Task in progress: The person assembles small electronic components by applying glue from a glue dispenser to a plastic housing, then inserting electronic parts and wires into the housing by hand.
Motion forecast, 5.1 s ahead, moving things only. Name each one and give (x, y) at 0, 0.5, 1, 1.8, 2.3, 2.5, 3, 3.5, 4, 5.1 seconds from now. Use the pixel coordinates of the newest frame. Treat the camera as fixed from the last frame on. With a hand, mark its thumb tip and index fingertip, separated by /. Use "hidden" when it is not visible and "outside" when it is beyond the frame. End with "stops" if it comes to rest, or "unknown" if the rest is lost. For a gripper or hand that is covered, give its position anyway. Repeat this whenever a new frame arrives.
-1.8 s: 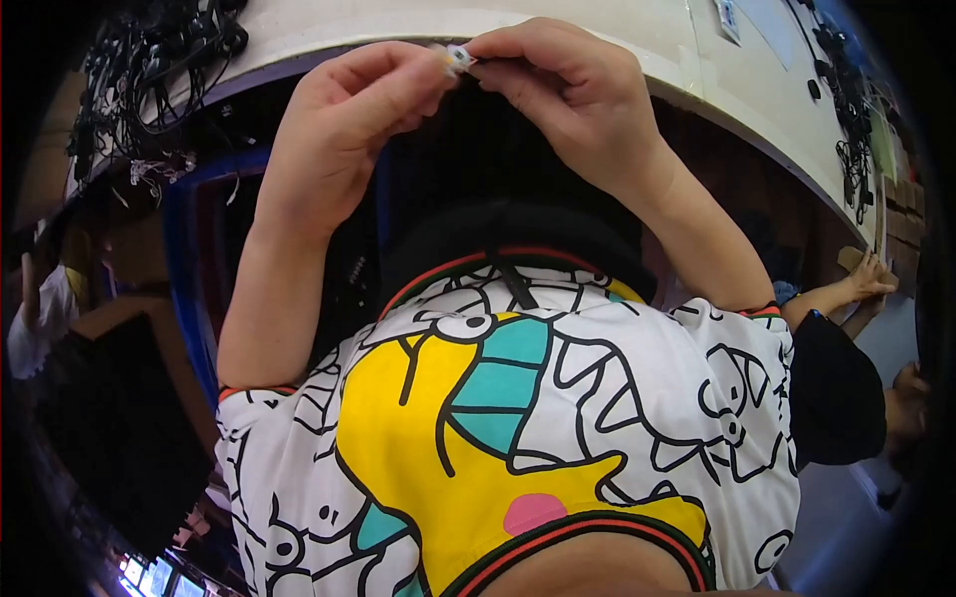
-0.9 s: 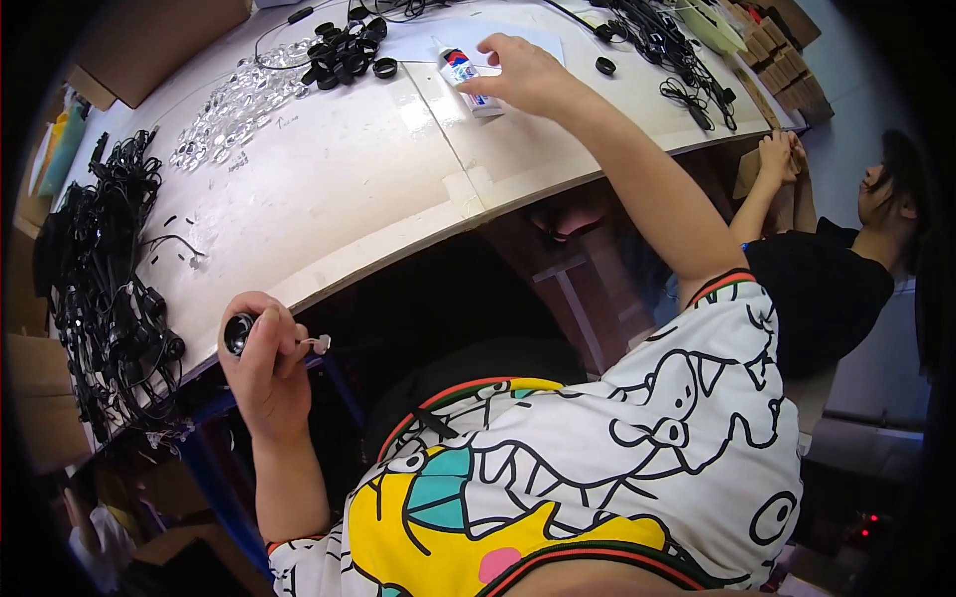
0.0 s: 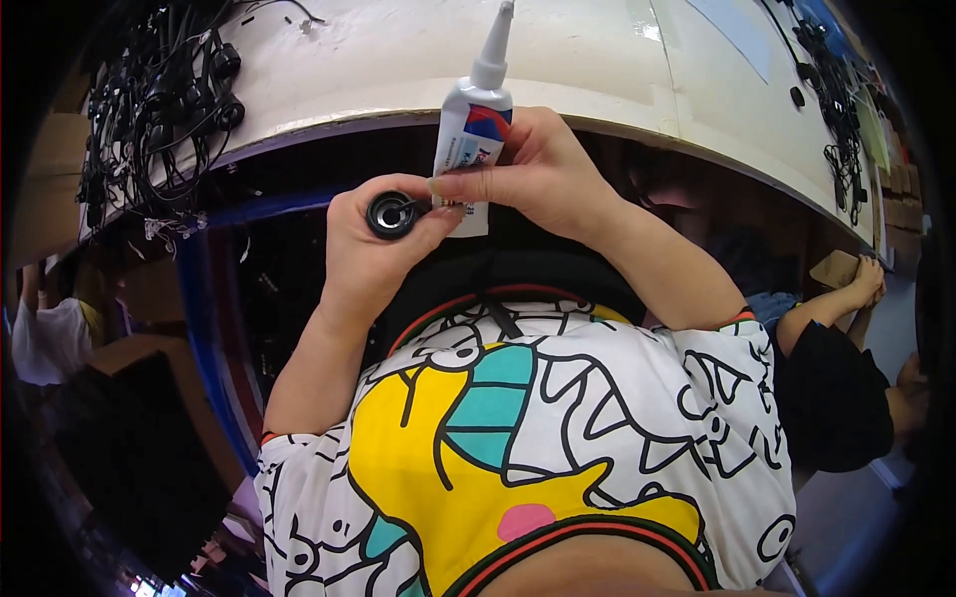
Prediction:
white glue tube: (472, 142) (417, 203) (424, 223) (453, 204) (600, 176) (628, 226) (572, 230) (519, 260) (630, 137) outside
black lamp housing with stem and cable: (391, 215) (330, 193) (350, 206) (366, 193) (389, 190) (349, 199) (402, 191) (407, 194) (413, 155) (357, 50)
left hand: (449, 215)/(446, 194) (396, 184)/(394, 147) (411, 201)/(408, 172) (430, 194)/(422, 165) (390, 197)/(412, 163) (382, 192)/(412, 205) (447, 207)/(446, 187) (450, 220)/(450, 184) (477, 170)/(447, 145) (406, 58)/outside
right hand: (445, 193)/(440, 175) (420, 168)/(428, 191) (415, 189)/(447, 179) (432, 159)/(443, 165) (578, 102)/(562, 161) (594, 148)/(603, 214) (512, 156)/(529, 225) (456, 205)/(462, 237) (603, 57)/(581, 97) (466, 185)/(463, 180)

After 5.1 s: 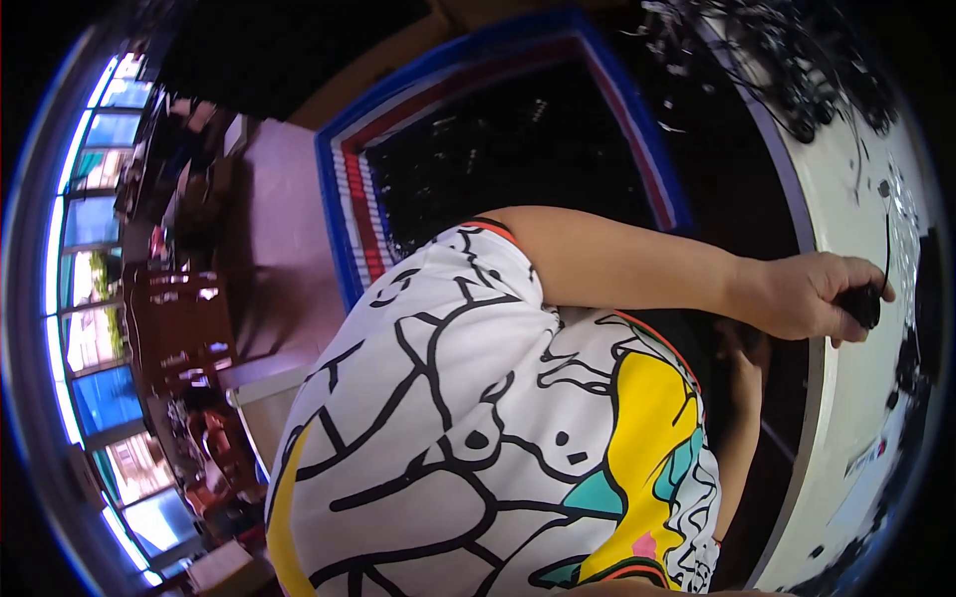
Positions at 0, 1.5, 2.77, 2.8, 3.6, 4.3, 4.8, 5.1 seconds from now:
black lamp housing with stem and cable: (859, 304) (801, 336) (819, 276) (820, 278) (823, 337) (807, 318) (812, 302) (810, 325)
clear round lens: hidden hidden (855, 311) (856, 318) (845, 351) (810, 318) (814, 302) (814, 329)
black ring cap: hidden hidden hidden hidden hidden (891, 389) (866, 332) (838, 348)
left hand: (856, 346)/(881, 310) (784, 350)/(811, 345) (816, 300)/(822, 295) (820, 297)/(820, 291) (821, 352)/(804, 340) (804, 335)/(803, 327) (810, 313)/(807, 310) (796, 333)/(805, 330)
right hand: (730, 327)/(728, 320) (832, 425)/(841, 409) (870, 318)/(863, 320) (862, 320)/(856, 322) (840, 366)/(849, 345) (886, 383)/(896, 379) (863, 338)/(877, 325) (827, 367)/(850, 344)

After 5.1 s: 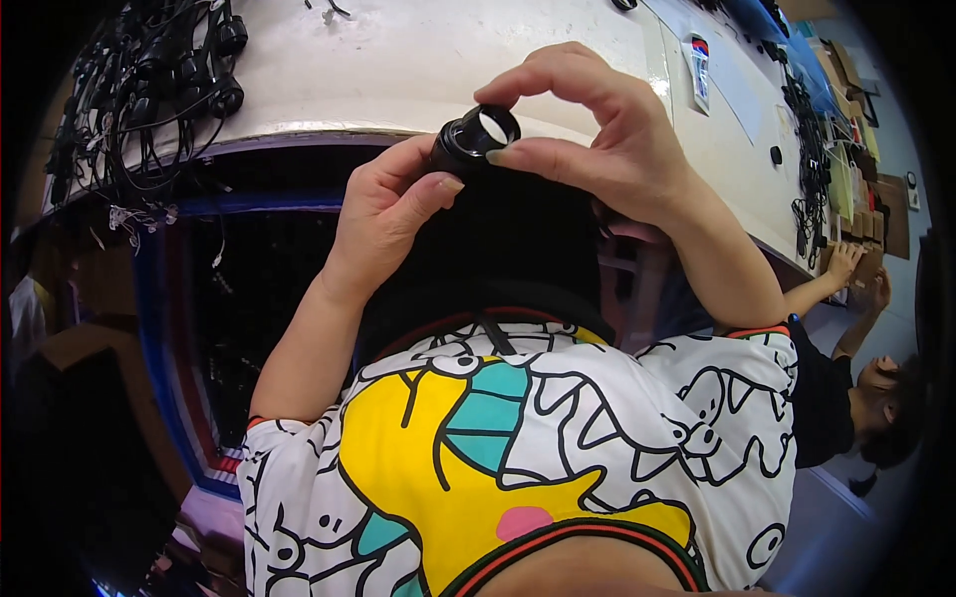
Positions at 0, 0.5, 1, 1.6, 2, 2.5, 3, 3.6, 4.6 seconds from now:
black lamp housing with stem and cable: (460, 148) (501, 179) (530, 204) (554, 192) (574, 193) (321, 31) (887, 253) (825, 219) hidden
black ring cap: (494, 127) (538, 165) (558, 201) (582, 186) (596, 181) outside hidden hidden hidden
left hand: (457, 182)/(467, 152) (504, 218)/(506, 173) (528, 227)/(534, 190) (544, 220)/(547, 187) (573, 231)/(557, 188) (242, 93)/(390, 9) (468, 77)/(515, 57) (417, 111)/(440, 86) (112, 56)/(111, 69)
right hand: (516, 154)/(499, 101) (538, 198)/(562, 156) (560, 254)/(564, 179) (588, 225)/(605, 179) (586, 202)/(600, 180) (514, 303)/(509, 294) unknown

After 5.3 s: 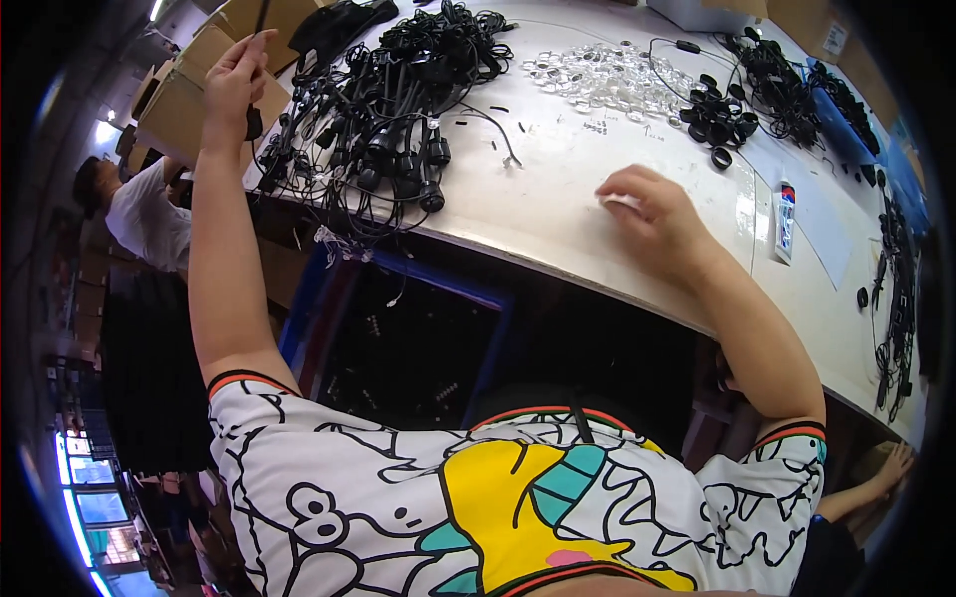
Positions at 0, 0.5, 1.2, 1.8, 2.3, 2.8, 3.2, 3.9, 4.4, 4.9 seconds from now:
black lamp housing with stem and cable: (251, 119) (411, 185) (530, 234) (528, 262) (623, 353) (640, 338) (707, 378) (717, 391) (663, 348) (654, 330)
left hand: (262, 39)/(275, 36) (560, 300)/(580, 285) (481, 269)/(535, 196) (523, 271)/(558, 221) (616, 383)/(632, 357) (594, 320)/(605, 300) (655, 359)/(661, 354) (650, 351)/(661, 335) (648, 348)/(658, 326) (639, 329)/(642, 321)
right hand: (613, 217)/(605, 204) (616, 292)/(619, 285) (614, 357)/(620, 328) (621, 353)/(626, 333) (604, 356)/(599, 340) (648, 346)/(639, 345) (706, 372)/(701, 367) (689, 352)/(673, 360) (673, 356)/(665, 358) (665, 337)/(653, 336)

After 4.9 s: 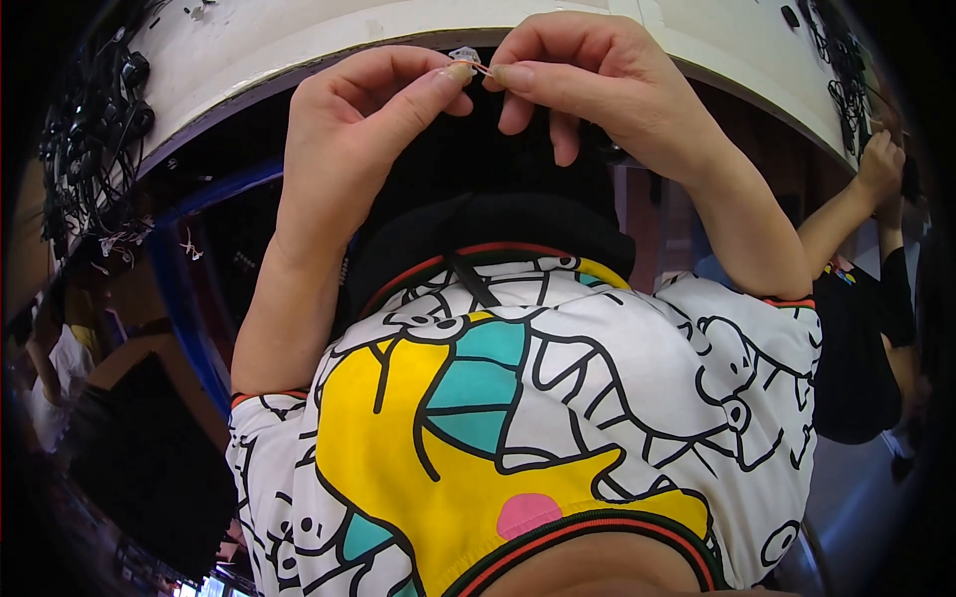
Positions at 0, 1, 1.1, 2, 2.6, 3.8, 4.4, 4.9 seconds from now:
white glue tube: hidden hidden hidden hidden hidden hidden (331, 49) (302, 115)
black lamp housing with stem and cable: (487, 72) (616, 150) (610, 147) (590, 80) (518, 137) (299, 47) (300, 153) (315, 160)
left hand: (456, 81)/(463, 71) (466, 103)/(474, 98) (461, 91)/(474, 85) (442, 65)/(449, 67) (445, 87)/(428, 20) (392, 42)/(383, 21) (380, 138)/(375, 121) (397, 151)/(397, 134)
right hand: (510, 71)/(493, 84) (519, 101)/(509, 113) (513, 99)/(496, 118) (519, 75)/(500, 56) (492, 16)/(466, 39) outside (380, 129)/(371, 105) (394, 42)/(402, 73)

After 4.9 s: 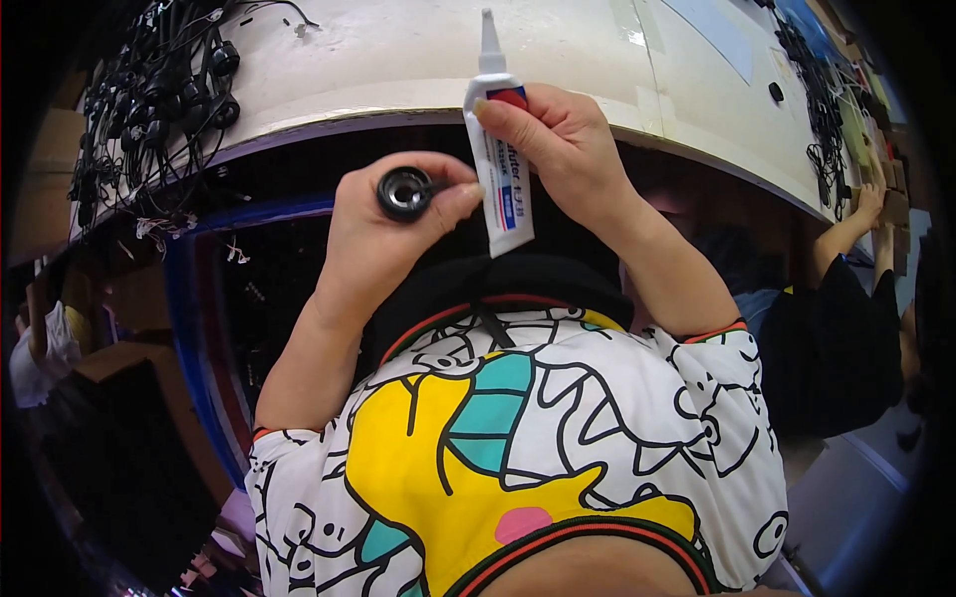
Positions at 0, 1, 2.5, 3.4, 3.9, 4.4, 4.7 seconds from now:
white glue tube: (500, 157) (484, 208) (530, 249) (611, 226) (584, 225) (632, 210) (654, 47)
black lamp housing with stem and cable: (403, 193) (395, 172) (412, 198) (450, 158) (448, 169) (452, 129) (463, 123)
left hand: (472, 197)/(470, 185) (456, 181)/(450, 156) (459, 215)/(468, 183) (504, 184)/(498, 165) (485, 193)/(480, 178) (511, 166)/(504, 135) (486, 155)/(490, 97)
right hand: (489, 116)/(481, 139) (460, 171)/(485, 167) (478, 199)/(463, 230) (555, 185)/(545, 212) (527, 186)/(519, 214) (591, 153)/(576, 180) (661, 14)/(651, 25)

